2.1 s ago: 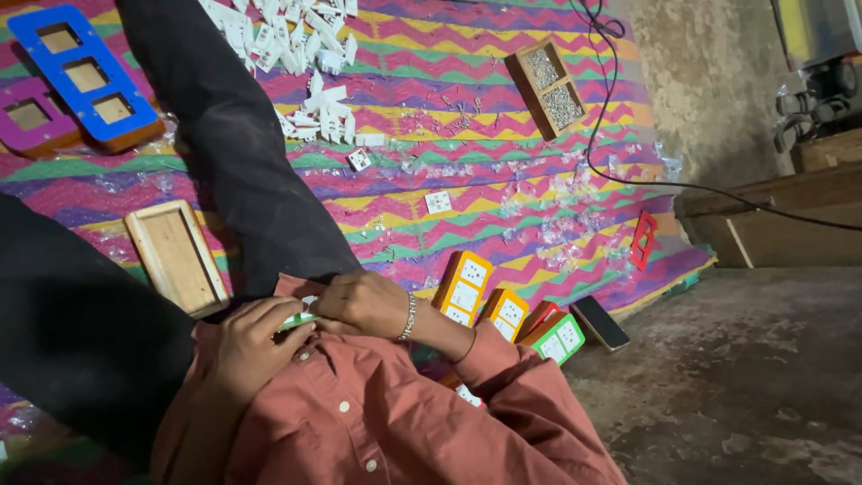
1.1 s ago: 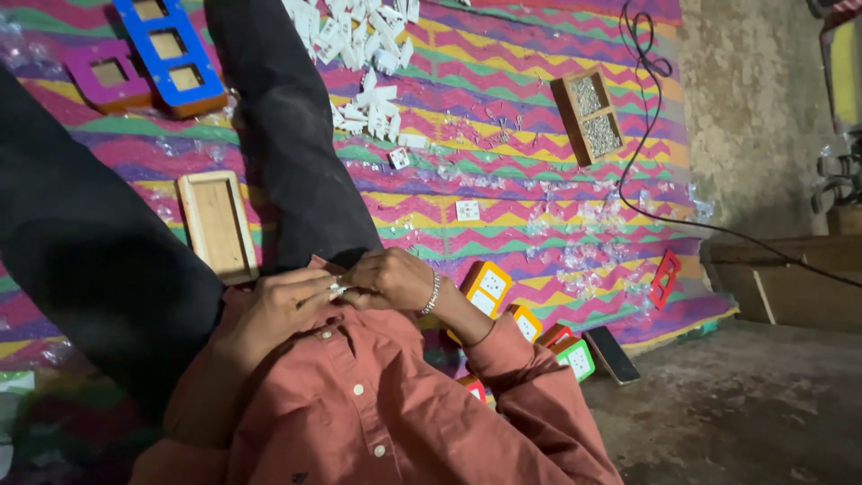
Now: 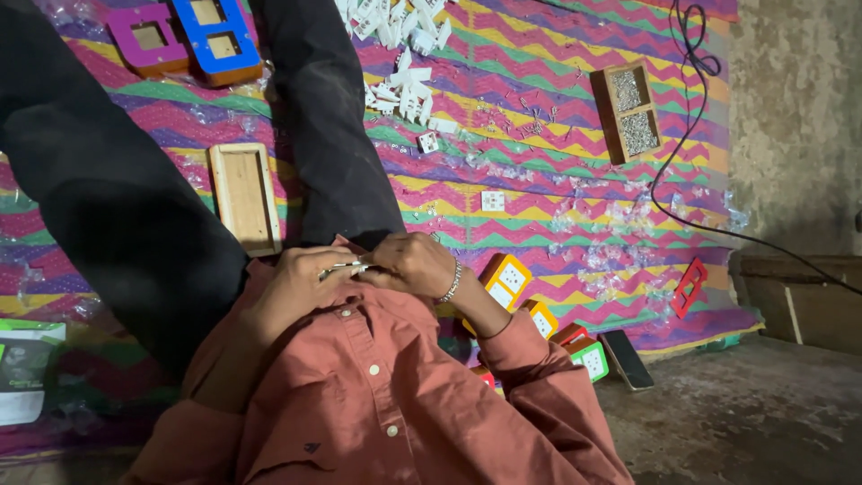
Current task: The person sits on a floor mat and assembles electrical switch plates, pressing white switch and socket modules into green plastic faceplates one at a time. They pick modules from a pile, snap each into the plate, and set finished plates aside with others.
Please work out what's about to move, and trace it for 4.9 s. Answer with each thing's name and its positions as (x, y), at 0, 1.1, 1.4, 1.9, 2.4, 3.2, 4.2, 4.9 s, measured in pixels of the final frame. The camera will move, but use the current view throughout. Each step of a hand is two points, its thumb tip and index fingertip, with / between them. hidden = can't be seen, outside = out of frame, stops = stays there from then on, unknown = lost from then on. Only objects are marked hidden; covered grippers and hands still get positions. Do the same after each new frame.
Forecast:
green plastic faceplate: (346, 268) (359, 285) (357, 284) (358, 281) (364, 278) (375, 280) (380, 256) (369, 210)
left hand: (351, 267)/(352, 255) (359, 283)/(360, 274) (365, 288)/(362, 274) (368, 285)/(363, 273) (367, 281)/(363, 271) (368, 297)/(365, 284) (353, 298)/(363, 236) (352, 254)/(352, 217)
right hand: (368, 280)/(372, 264) (377, 291)/(381, 277) (378, 290)/(383, 278) (376, 288)/(391, 277) (379, 285)/(386, 277) (375, 277)/(378, 271) (459, 242)/(460, 241) (385, 242)/(386, 246)

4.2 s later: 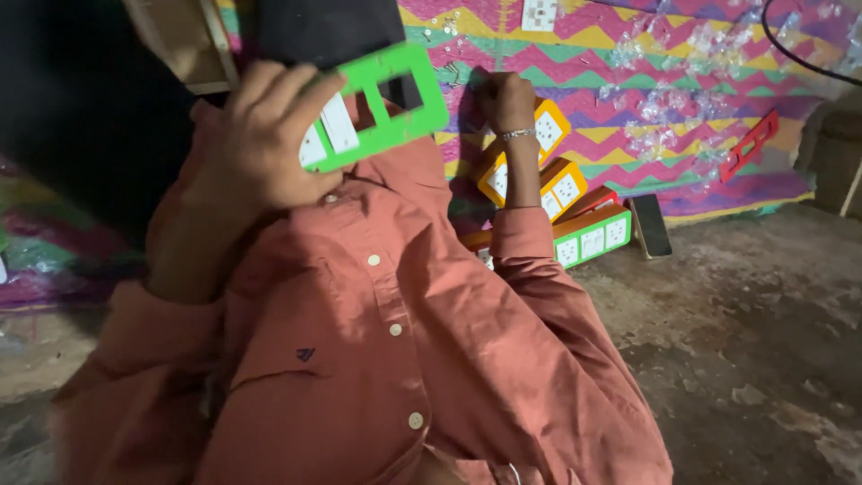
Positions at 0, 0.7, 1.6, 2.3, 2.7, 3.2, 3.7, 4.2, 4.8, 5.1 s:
green plastic faceplate: (366, 110) (347, 37) (282, 38) (287, 53) (329, 40) (350, 41) (360, 44) (365, 37) (366, 37) (330, 40)
left hand: (335, 165)/(339, 81) (329, 104)/(321, 49) (300, 93)/(274, 66) (289, 84)/(272, 49) (318, 102)/(306, 60) (338, 107)/(329, 69) (346, 111)/(340, 74) (345, 103)/(343, 78) (342, 109)/(338, 75) (328, 109)/(321, 77)
right hand: (477, 81)/(478, 79) (373, 90)/(375, 95) (467, 49)/(471, 59) (456, 37)/(469, 44) (418, 70)/(419, 63) (353, 76)/(358, 68) (367, 52)/(374, 59) (365, 64)/(367, 65) (361, 62)/(358, 52) (331, 82)/(328, 57)

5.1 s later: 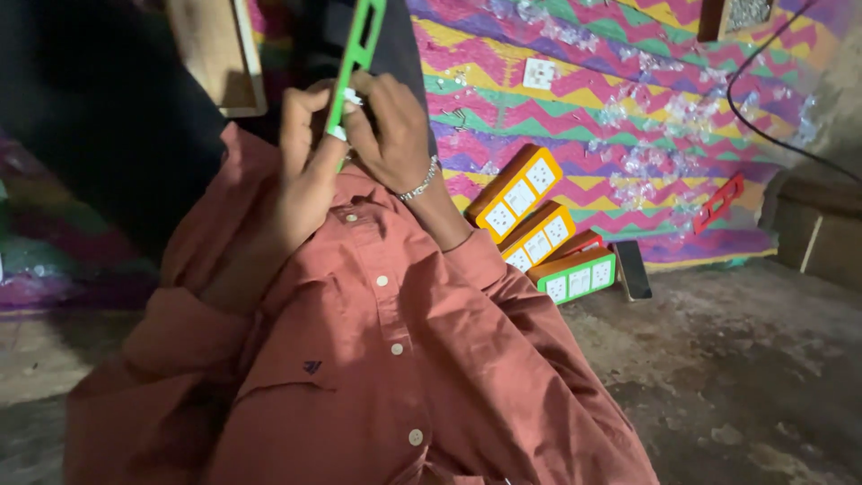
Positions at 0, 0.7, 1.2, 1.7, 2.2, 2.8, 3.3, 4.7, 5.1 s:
green plastic faceplate: (354, 67) (350, 72) (363, 77) (374, 80) (373, 85) (367, 90) (365, 95) (369, 101) (372, 101)
white switch module: hidden hidden outside (432, 83) (381, 80) (375, 89) (374, 93) stops
left hand: (345, 129)/(341, 99) (340, 152)/(338, 106) (361, 136)/(325, 37) (354, 136)/(359, 50) (363, 125)/(374, 90) (347, 131)/(367, 81) (349, 145)/(359, 83) (342, 151)/(351, 93) (344, 156)/(350, 98)
right hand: (350, 105)/(350, 82) (410, 41)/(419, 57) outside (438, 94)/(438, 96) (396, 97)/(419, 117) (383, 107)/(401, 95) (404, 121)/(409, 113) (451, 112)/(455, 101) (465, 115)/(463, 111)

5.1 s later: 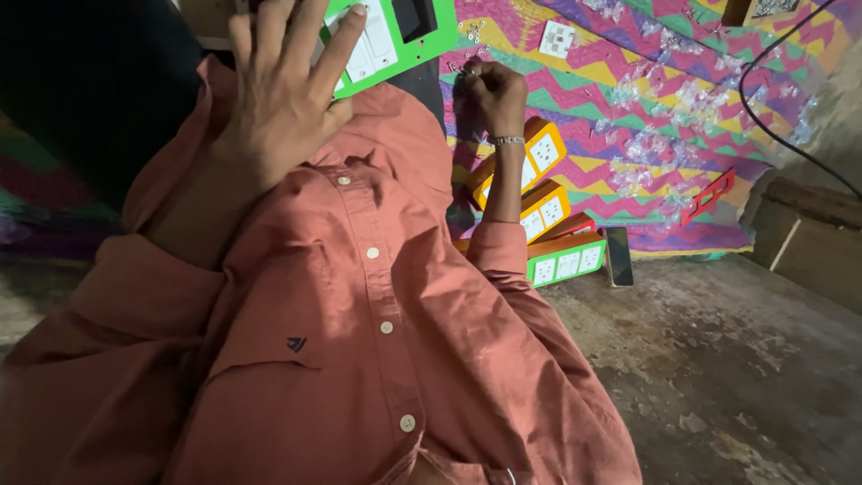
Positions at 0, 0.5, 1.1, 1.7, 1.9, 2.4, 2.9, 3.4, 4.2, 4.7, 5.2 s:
green plastic faceplate: (370, 38) (371, 37) (377, 32) (377, 36) (376, 34) (379, 36) (381, 38) (333, 24) outside (338, 2) (353, 13)
white switch module: (379, 35) (382, 32) (387, 37) (383, 27) (379, 34) (388, 40) (389, 46) (344, 13) outside outside (357, 7)
left hand: (332, 101)/(345, 30) (343, 95)/(355, 21) (345, 91)/(361, 22) (340, 85)/(360, 19) (339, 88)/(358, 22) (334, 78)/(360, 24) (330, 80)/(364, 27) (330, 84)/outside (315, 72)/outside (319, 72)/(357, 6) (331, 79)/(364, 22)
right hand: (469, 71)/(467, 66) (478, 41)/(487, 35) (387, 19)/outside (385, 44)/(385, 21) (386, 32)/(385, 20) (393, 19)/(397, 17) (390, 16)/(405, 18) (497, 38)/(499, 31) (475, 24)/(484, 30) (478, 19)/(482, 3) (386, 10)/(387, 11)

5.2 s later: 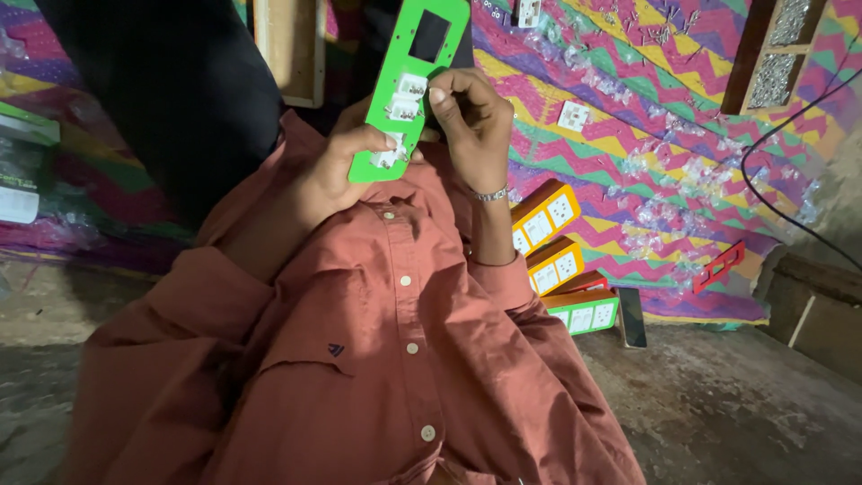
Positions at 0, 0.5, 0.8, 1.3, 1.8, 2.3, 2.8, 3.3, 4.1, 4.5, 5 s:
green plastic faceplate: (408, 90) (405, 90) (404, 90) (399, 87) (400, 91) (395, 84) (399, 93) (388, 93) (374, 94) (392, 78) (417, 102)
white switch module: (412, 86) (409, 89) (407, 90) (403, 86) (403, 85) (396, 79) (402, 88) (391, 84) (376, 88) (393, 74) (418, 99)
left hand: (384, 139)/(415, 97) (383, 140)/(414, 103) (381, 139)/(412, 106) (380, 133)/(409, 101) (375, 133)/(407, 109) (372, 130)/(418, 108) (372, 135)/(420, 118) (360, 133)/(405, 111) (345, 134)/(386, 111) (377, 111)/(370, 54) (395, 138)/(413, 96)
right hand: (436, 90)/(436, 90) (438, 94)/(432, 95) (437, 94)/(430, 92) (427, 97)/(433, 92) (437, 107)/(446, 90) (485, 131)/(439, 145) (484, 127)/(459, 77) (440, 136)/(424, 72) (430, 156)/(401, 92) (496, 128)/(500, 119) (476, 134)/(480, 119)

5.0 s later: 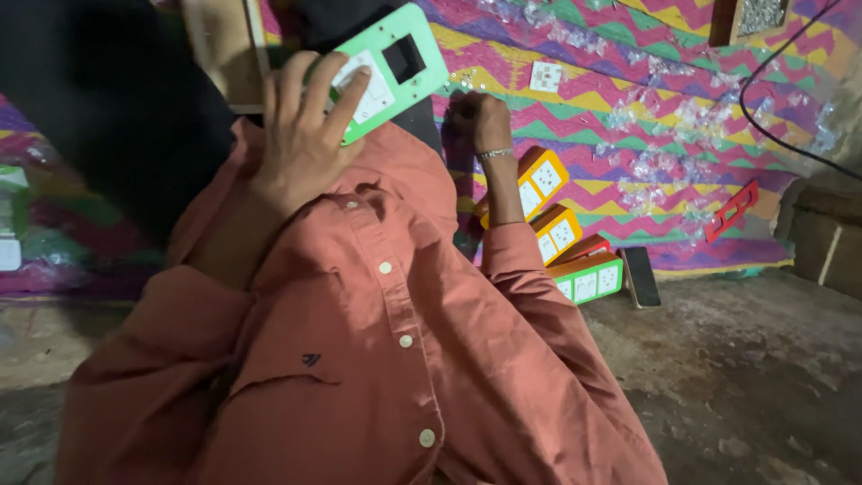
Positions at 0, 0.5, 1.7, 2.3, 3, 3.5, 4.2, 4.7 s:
green plastic faceplate: (369, 84) (372, 80) (334, 62) (348, 60) (372, 76) (374, 74) (342, 76) (337, 84)
white switch module: (370, 81) (379, 76) (337, 55) (353, 55) (376, 74) (378, 69) (347, 69) (343, 76)
left hand: (356, 125)/(362, 77) (366, 125)/(370, 66) (331, 104)/(344, 74) (332, 96)/(325, 38) (355, 110)/(364, 63) (375, 125)/(349, 58) (342, 134)/(348, 107) (325, 137)/(337, 110)
right hand: (448, 108)/(450, 93) (443, 109)/(447, 103) (473, 78)/(480, 72) (460, 58)/(470, 67) (388, 79)/(393, 71) (468, 97)/(472, 95) (357, 97)/(380, 97) (573, 116)/(527, 119)

